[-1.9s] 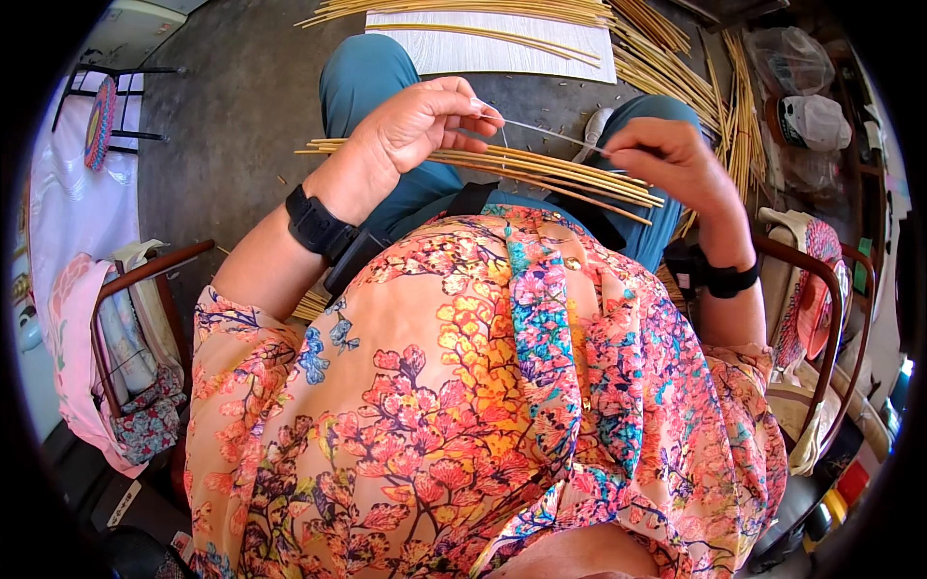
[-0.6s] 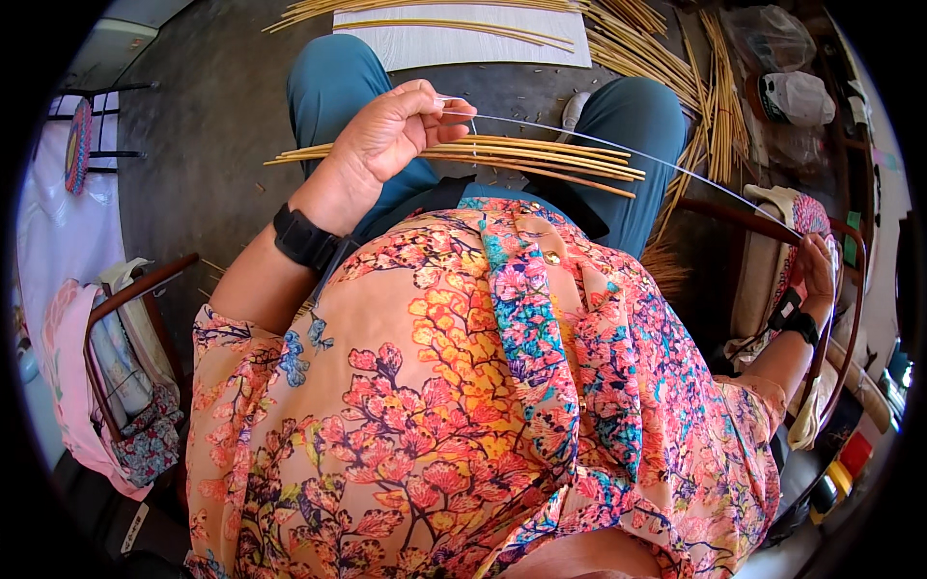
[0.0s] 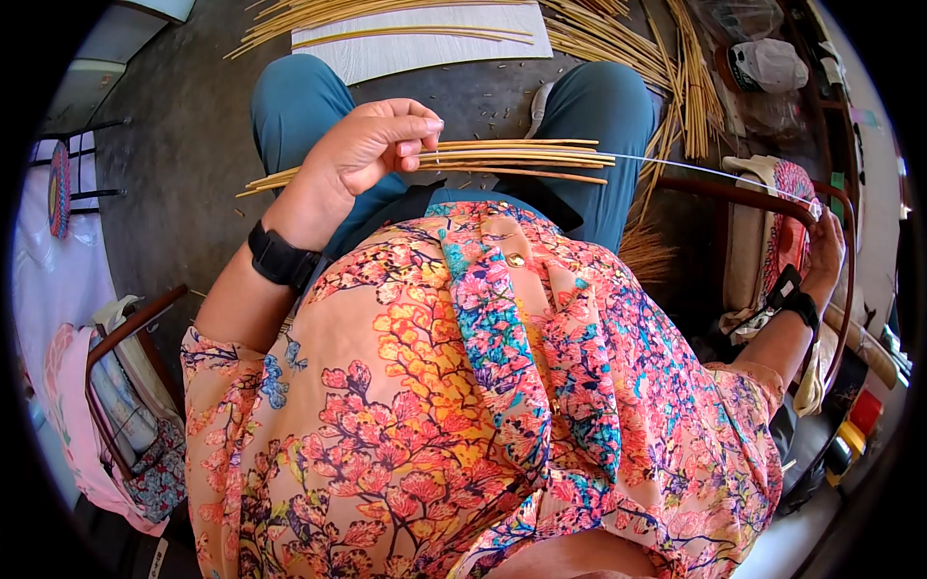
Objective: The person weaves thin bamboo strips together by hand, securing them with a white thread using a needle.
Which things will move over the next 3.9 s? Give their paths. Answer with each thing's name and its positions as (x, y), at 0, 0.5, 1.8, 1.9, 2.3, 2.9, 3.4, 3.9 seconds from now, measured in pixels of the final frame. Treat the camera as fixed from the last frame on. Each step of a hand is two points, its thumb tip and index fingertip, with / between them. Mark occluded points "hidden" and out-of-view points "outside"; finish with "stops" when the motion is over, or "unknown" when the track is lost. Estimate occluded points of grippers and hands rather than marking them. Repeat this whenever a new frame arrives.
bundle of bamboo strips: (442, 156) (441, 159) (438, 167) stops
white thread: (645, 159) (649, 140) (596, 91) (595, 92) (594, 102) (498, 100) (611, 125) (619, 130)
left hand: (430, 118)/(431, 121) (444, 123)/(443, 126) (435, 116)/(435, 118) (437, 119)/(437, 122) (440, 127)/(440, 128) (434, 140)/(434, 141) (428, 145)/(431, 143) (445, 156)/(443, 154)
right hand: (826, 208)/(823, 206) (857, 186)/(853, 190) (466, 131)/(463, 124) (464, 132)/(459, 125) (455, 137)/(446, 126) (599, 27)/(585, 31) (807, 140)/(802, 138) (832, 151)/(826, 151)

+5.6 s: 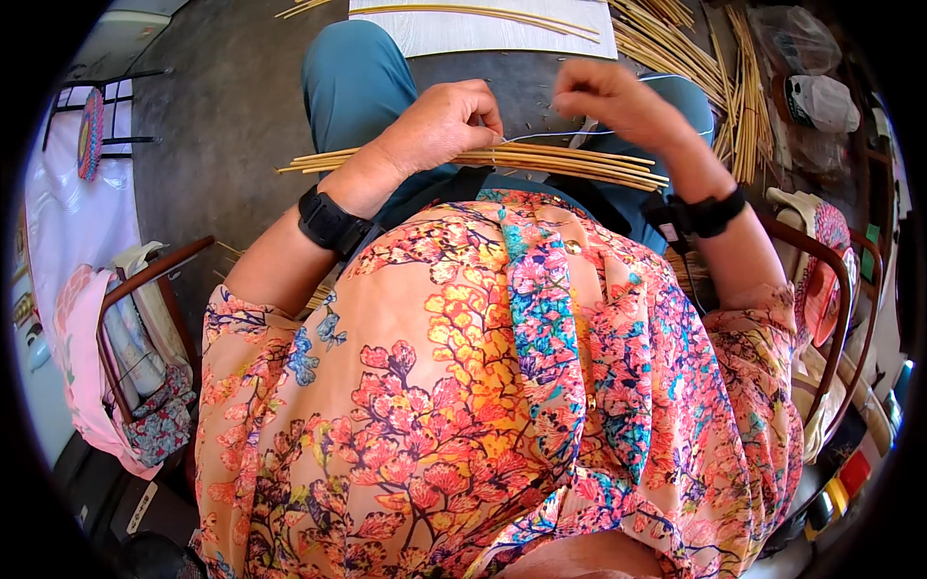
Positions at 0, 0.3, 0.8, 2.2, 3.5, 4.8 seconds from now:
bundle of bamboo strips: (490, 156) (490, 157) (493, 157) (495, 160) (495, 172) (495, 176)
white thread: (579, 133) (661, 78) (668, 81) (685, 112) (681, 122) (646, 100)
left hand: (495, 137)/(489, 134) (495, 141)/(490, 137) (497, 141)/(492, 138) (495, 145)/(490, 145) (499, 158)/(493, 159) (498, 163)/(499, 161)
right hand: (562, 108)/(558, 108) (538, 146)/(532, 145) (521, 144)/(521, 154) (553, 137)/(563, 138) (552, 132)/(557, 138) (523, 94)/(522, 117)

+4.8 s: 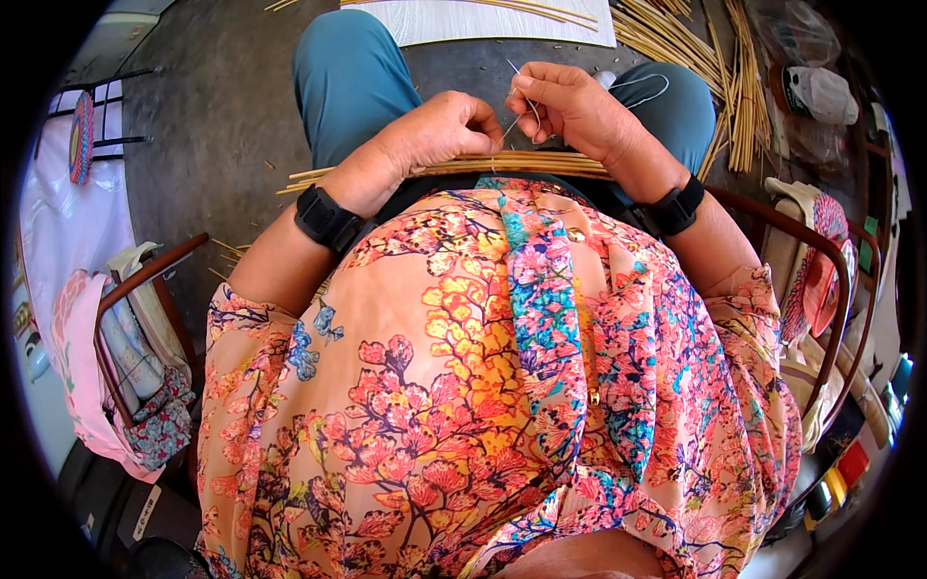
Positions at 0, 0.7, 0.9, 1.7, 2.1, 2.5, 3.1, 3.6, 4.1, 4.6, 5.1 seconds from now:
white thread: (645, 87) (646, 82) (648, 81) (660, 48) (673, 80) (679, 102) (666, 114) (656, 117) (652, 121) (641, 116) (606, 115)
sewing needle: (521, 84) (525, 77) (523, 77) hidden hidden hidden hidden hidden hidden hidden outside
single bamboo strip: (507, 3) (507, 3) (507, 3) (507, 3) (507, 3) outside outside outside outside outside (774, 5)
single bamboo strip: (507, 7) (507, 7) (507, 7) (507, 7) (507, 7) (507, 7) outside outside (477, 1) outside outside
left hand: (493, 151)/(494, 149) (496, 146)/(502, 146) (493, 152)/(497, 149) (477, 112)/(476, 107) (453, 2)/outside outside outside outside (462, 0)/outside outside outside
right hand: (518, 81)/(518, 104) (526, 72)/(519, 87) (524, 72)/(517, 89) outside (780, 1)/outside (783, 29)/(771, 14) (748, 19)/(737, 10) (709, 14)/(702, 11) (694, 14)/(687, 11) (699, 9)/(692, 9) outside

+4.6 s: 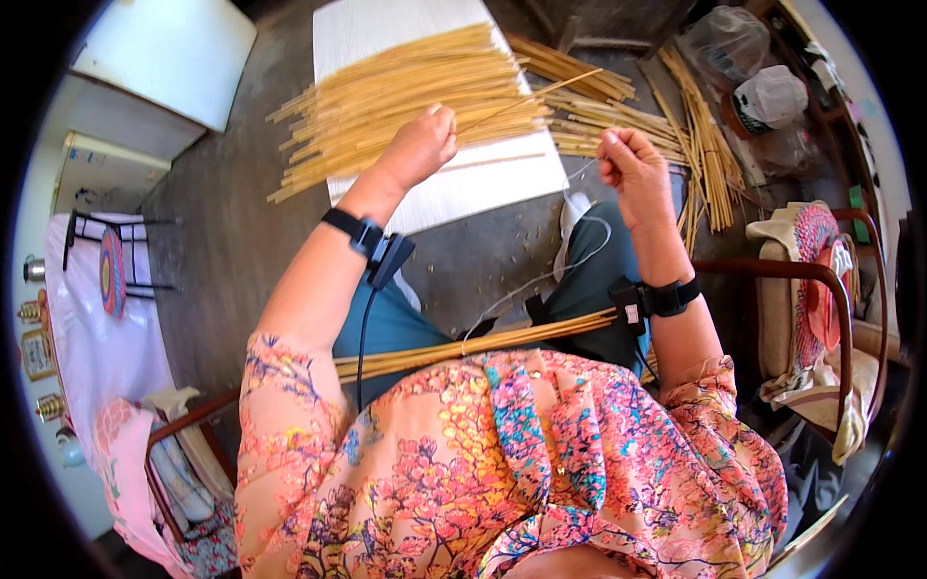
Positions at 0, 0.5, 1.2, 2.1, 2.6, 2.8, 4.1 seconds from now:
white thread: (591, 253) (558, 269) (533, 269) (550, 265) (551, 278) (553, 280) (539, 270)
sewing needle: hidden (583, 136) hidden (583, 155) (575, 165) (575, 166) (564, 163)
single bamboo strip: (471, 127) (589, 190) (453, 195) (423, 174) (427, 169) (424, 172) hidden
left hand: (450, 137)/(448, 131) (500, 184)/(497, 182) (488, 170)/(494, 167) (422, 168)/(424, 171) (419, 177)/(423, 178) (415, 174)/(419, 174) (415, 145)/(416, 142)
right hand: (608, 134)/(603, 136) (585, 143)/(577, 144) (592, 138)/(580, 133) (585, 161)/(572, 158) (579, 175)/(567, 172) (579, 178)/(567, 175) (568, 172)/(559, 170)

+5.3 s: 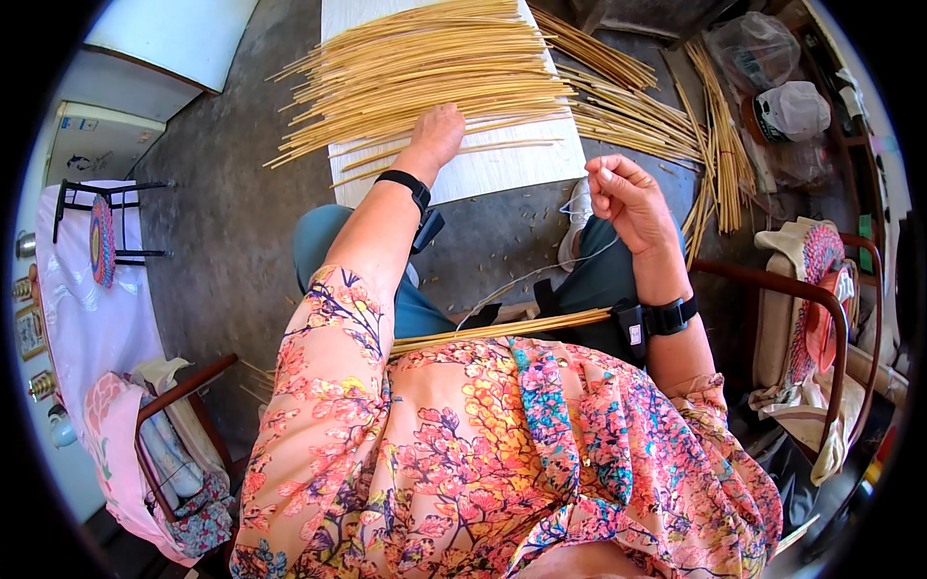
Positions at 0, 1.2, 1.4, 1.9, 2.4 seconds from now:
white thread: (568, 262) (584, 251) (590, 243) (592, 240) (583, 242)
pair of bamboo strips: (442, 136) (481, 88) (517, 128) (508, 181) (492, 175)
left hand: (452, 129)/(453, 124) (466, 89)/(465, 84) (480, 148)/(479, 146) (475, 196)/(477, 192) (477, 180)/(477, 182)
right hand: (603, 169)/(593, 167) (641, 146)/(634, 145) (676, 133)/(670, 115) (648, 144)/(641, 129) (634, 144)/(625, 131)

